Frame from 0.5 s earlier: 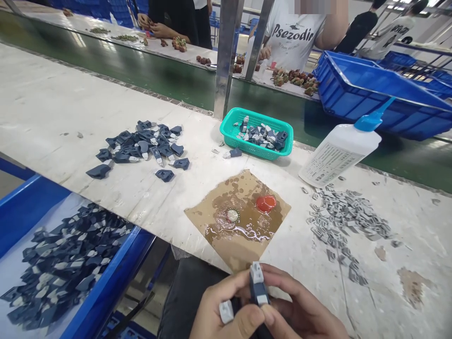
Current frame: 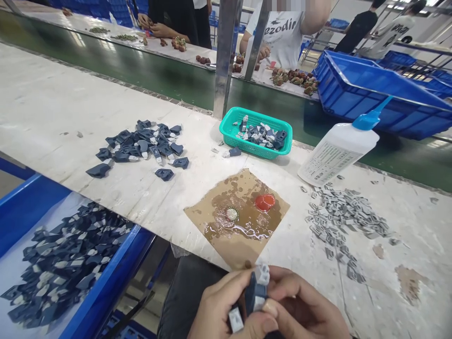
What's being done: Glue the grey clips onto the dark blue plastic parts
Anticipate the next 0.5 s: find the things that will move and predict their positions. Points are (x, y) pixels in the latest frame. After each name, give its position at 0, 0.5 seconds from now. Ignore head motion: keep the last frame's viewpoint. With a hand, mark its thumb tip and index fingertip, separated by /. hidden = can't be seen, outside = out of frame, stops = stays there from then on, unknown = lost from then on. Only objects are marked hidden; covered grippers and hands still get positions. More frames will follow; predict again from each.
left hand: (279, 318)/(275, 275) (277, 329)/(274, 296)

